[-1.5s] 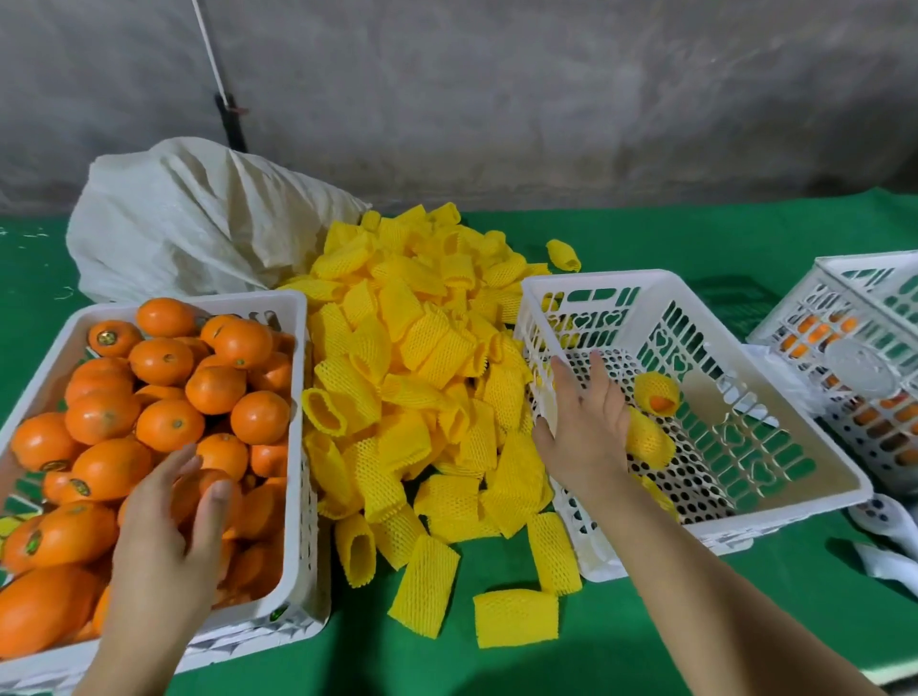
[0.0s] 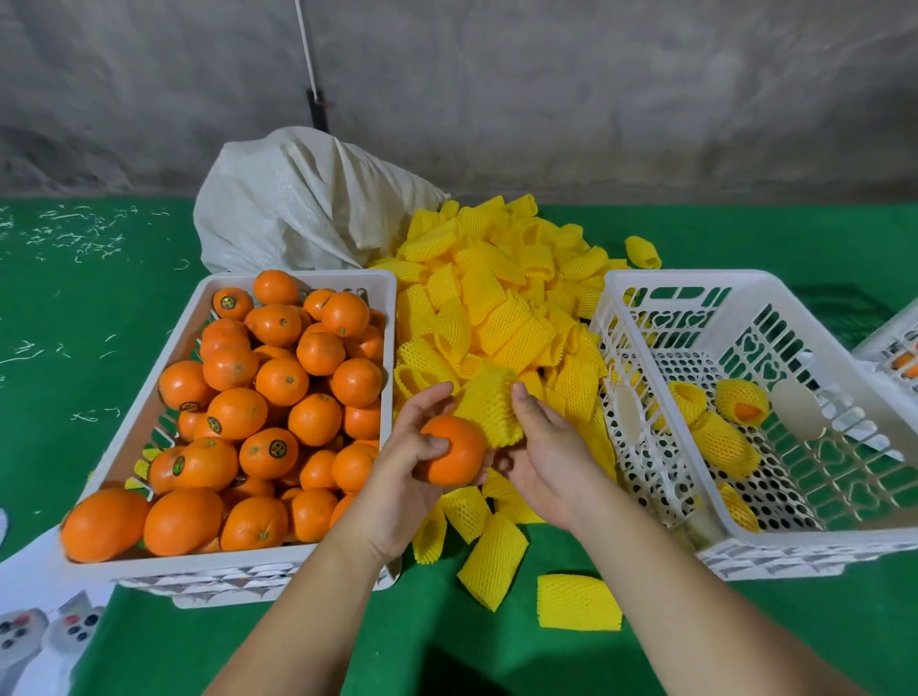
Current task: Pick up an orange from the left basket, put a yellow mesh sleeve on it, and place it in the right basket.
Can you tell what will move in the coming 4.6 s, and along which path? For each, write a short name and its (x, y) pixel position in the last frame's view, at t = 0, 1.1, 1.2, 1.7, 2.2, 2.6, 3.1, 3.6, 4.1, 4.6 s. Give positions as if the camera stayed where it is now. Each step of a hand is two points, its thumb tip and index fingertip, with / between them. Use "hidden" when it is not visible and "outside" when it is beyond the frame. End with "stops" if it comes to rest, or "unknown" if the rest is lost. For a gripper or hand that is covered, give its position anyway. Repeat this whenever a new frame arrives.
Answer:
orange: (452, 449) (431, 436) (429, 435) (433, 419) (479, 398) (510, 395) (510, 397) (751, 403) hidden hidden
yellow mesh sleeve: (491, 406) (465, 394) (454, 389) (431, 410) (479, 391) (508, 398) (510, 394) (749, 398) hidden hidden
orange: hidden hidden hidden hidden hidden hidden hidden (359, 458) (373, 428) (411, 419)
left hand: (451, 444)/(458, 391) (462, 437)/(413, 380) (460, 432)/(425, 388) (435, 424)/(466, 401) (444, 421)/(455, 387) (483, 451)/(471, 388) (481, 406)/(487, 388) (369, 445)/(361, 432) (391, 425)/(361, 407) (432, 434)/(399, 387)
right hand: (508, 388)/(492, 387) (482, 439)/(480, 416) (482, 434)/(473, 403) (447, 478)/(461, 431) (469, 430)/(508, 373) (467, 431)/(532, 382) (504, 384)/(501, 370) (713, 390)/(787, 402) (520, 432)/(513, 397) (439, 400)/(423, 388)

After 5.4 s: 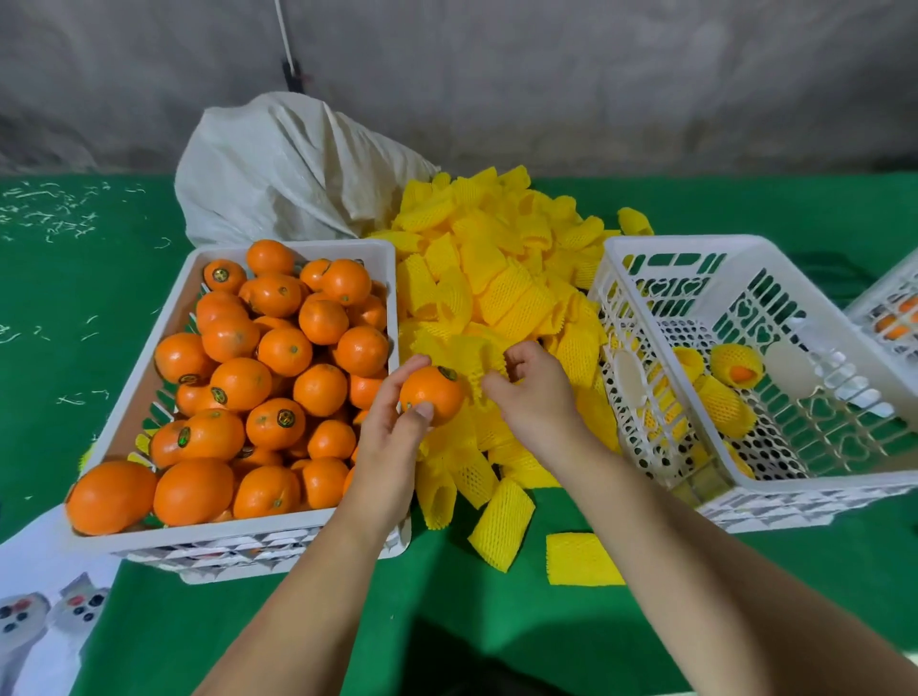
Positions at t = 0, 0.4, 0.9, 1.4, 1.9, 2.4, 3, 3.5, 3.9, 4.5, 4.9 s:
orange: (432, 393) (454, 403) (427, 385) (448, 387) (488, 376) (486, 368) (450, 383) (700, 325) (728, 371) (766, 432) (766, 432)
yellow mesh sleeve: (475, 362) (462, 342) (451, 361) (442, 367) (481, 366) (479, 366) (448, 375) (697, 318) (727, 366) (768, 430) (768, 430)
orange: (323, 320) (323, 320) (323, 320) (323, 320) (323, 320) (323, 320) (323, 320) (323, 320) (328, 327) (428, 396) (450, 399)
yellow mesh sleeve: hidden hidden hidden hidden hidden hidden hidden hidden hidden (498, 413) (470, 377)
left hand: (430, 398)/(422, 360) (456, 404)/(452, 371) (431, 392)/(414, 361) (430, 395)/(427, 388) (449, 406)/(451, 397) (446, 402)/(447, 388) (457, 395)/(451, 363) (374, 377)/(341, 322) (380, 387)/(341, 338) (454, 418)/(412, 372) (472, 418)/(441, 362)
right hand: (486, 371)/(496, 374) (480, 377)/(471, 367) (465, 430)/(467, 414) (438, 412)/(466, 334) (461, 407)/(505, 351) (471, 386)/(503, 342) (447, 387)/(497, 328) (652, 332)/(714, 314) (663, 385)/(711, 350) (505, 432)/(503, 420) (481, 370)/(472, 355)

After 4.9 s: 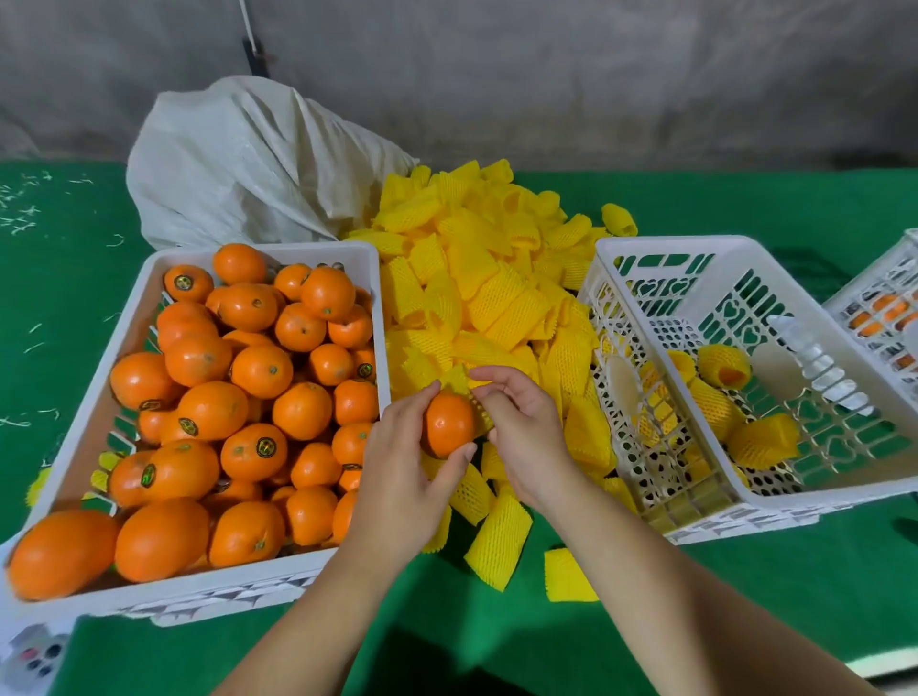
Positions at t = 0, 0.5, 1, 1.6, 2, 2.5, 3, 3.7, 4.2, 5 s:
orange: (449, 423) (442, 423) (432, 413) (429, 415) (426, 403) (447, 420) (480, 395) (657, 359) hidden hidden
yellow mesh sleeve: (468, 396) (480, 383) (462, 377) (423, 381) (437, 388) (443, 411) (472, 386) (645, 355) hidden hidden
orange: hidden hidden hidden hidden hidden hidden hidden (352, 421) (352, 428) (430, 418)
left hand: (473, 443)/(437, 382) (458, 432)/(430, 375) (449, 413)/(429, 380) (436, 416)/(424, 391) (448, 417)/(420, 399) (430, 420)/(433, 396) (429, 428)/(438, 400) (366, 430)/(356, 389) (374, 450)/(354, 406) (447, 440)/(418, 382)
right hand: (480, 389)/(470, 372) (485, 391)/(480, 366) (472, 384)/(467, 357) (459, 421)/(452, 365) (476, 424)/(468, 408) (449, 455)/(469, 371) (474, 434)/(509, 368) (660, 333)/(658, 319) (684, 387)/(720, 361) (456, 446)/(450, 424)

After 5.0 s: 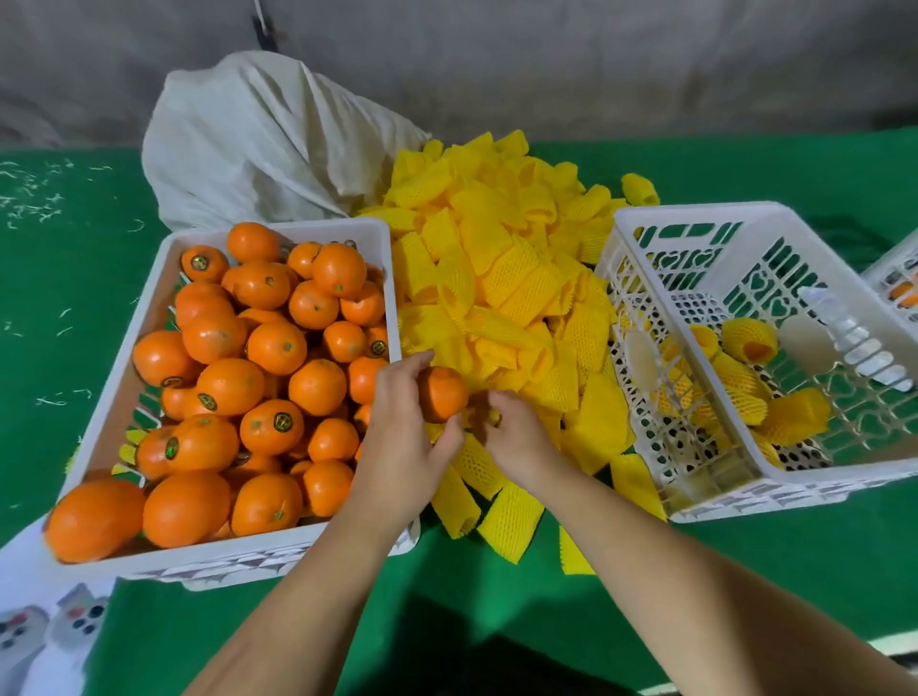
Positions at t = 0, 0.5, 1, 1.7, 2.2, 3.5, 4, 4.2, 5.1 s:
orange: (442, 393) (438, 391) (470, 424) (421, 400) (444, 397) (790, 352) hidden hidden hidden
yellow mesh sleeve: (485, 416) (460, 369) (475, 367) (424, 371) (441, 381) (784, 346) hidden hidden hidden
orange: hidden hidden hidden hidden hidden (377, 486) (373, 475) (373, 473) (420, 381)
left hand: (459, 415)/(429, 357) (444, 405)/(438, 356) (472, 433)/(476, 380) (432, 388)/(405, 365) (413, 388)/(437, 367) (393, 431)/(400, 427) (395, 466)/(377, 449) (398, 463)/(396, 452) (414, 377)/(399, 343)
right hand: (469, 422)/(464, 400) (483, 376)/(477, 385) (477, 364)/(494, 365) (445, 435)/(454, 387) (436, 429)/(465, 349) (748, 365)/(816, 344) (681, 371)/(717, 320) (655, 395)/(666, 328) (534, 339)/(549, 323)

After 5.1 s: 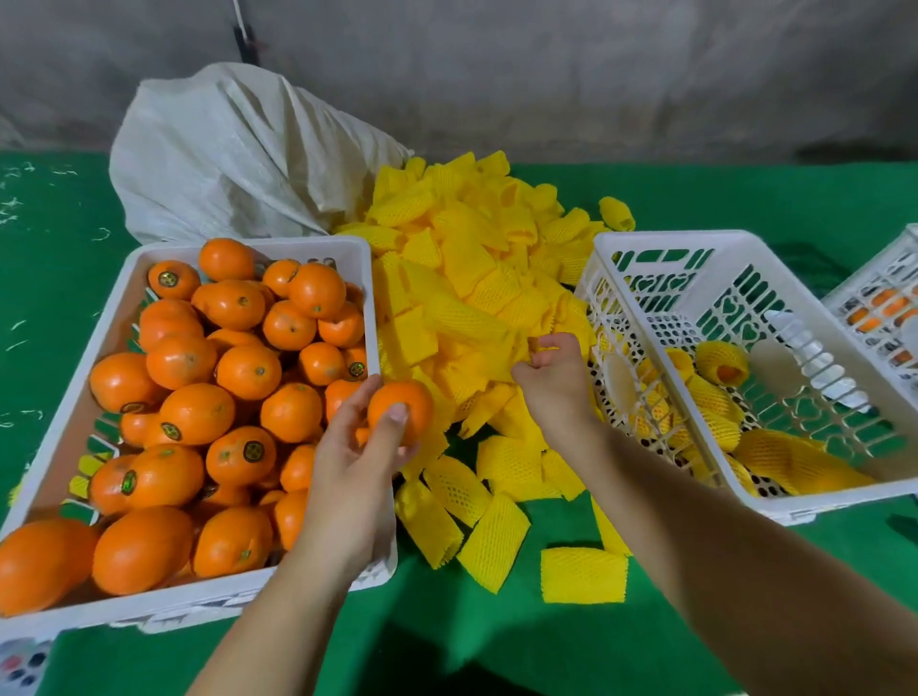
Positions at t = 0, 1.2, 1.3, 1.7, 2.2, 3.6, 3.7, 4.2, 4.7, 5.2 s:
orange: (400, 410) (412, 424) (415, 421) (408, 413) (465, 411) hidden hidden hidden hidden hidden
yellow mesh sleeve: (488, 349) (445, 390) (449, 397) (420, 395) (459, 402) hidden hidden hidden hidden hidden
orange: hidden hidden hidden hidden hidden hidden hidden hidden (404, 403) (477, 436)
yellow mesh sleeve: hidden hidden hidden hidden hidden hidden hidden hidden (527, 412) (504, 407)
left hand: (394, 408)/(379, 371) (429, 414)/(392, 389) (428, 421)/(385, 387) (407, 414)/(391, 399) (436, 425)/(440, 429) (333, 477)/(336, 423) (339, 471)/(335, 433) (335, 463)/(332, 429) (429, 414)/(398, 366) (479, 438)/(468, 397)
right hand: (516, 363)/(530, 347) (469, 453)/(467, 436) (460, 471)/(465, 454) (440, 448)/(449, 436) (451, 437)/(477, 363) (655, 398)/(682, 350) (654, 403)/(677, 349) (560, 461)/(546, 431) (535, 417)/(537, 409) (504, 405)/(501, 394)

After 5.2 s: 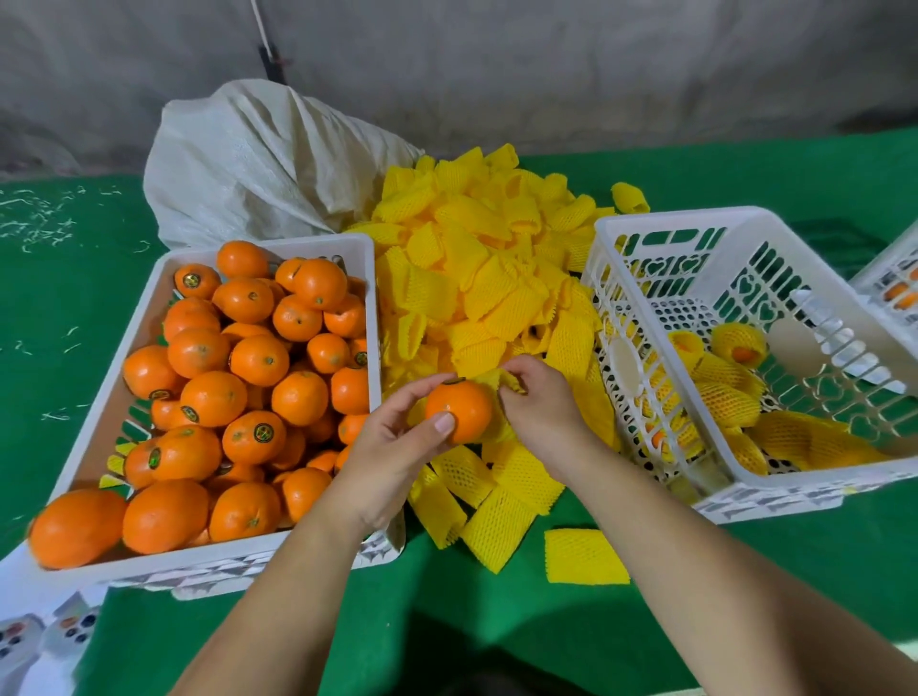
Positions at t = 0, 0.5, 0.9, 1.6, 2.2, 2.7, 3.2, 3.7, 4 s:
orange: (459, 410) (456, 401) (454, 401) (429, 398) (449, 410) (434, 396) (435, 395) (467, 393) (473, 398)
yellow mesh sleeve: (495, 387) (483, 350) (486, 352) (435, 377) (440, 368) (432, 355) (438, 368) (469, 372) (472, 378)
left hand: (456, 410)/(454, 376) (463, 408)/(449, 368) (455, 394)/(451, 370) (436, 390)/(411, 374) (418, 402)/(429, 379) (426, 386)/(419, 354) (409, 395)/(429, 366) (422, 389)/(433, 385) (430, 397)/(436, 388)
right hand: (496, 385)/(492, 375) (486, 379)/(489, 371) (474, 376)/(475, 365) (425, 428)/(446, 346) (434, 426)/(444, 368) (462, 392)/(456, 378) (420, 418)/(443, 355) (445, 418)/(489, 365) (451, 412)/(498, 370)

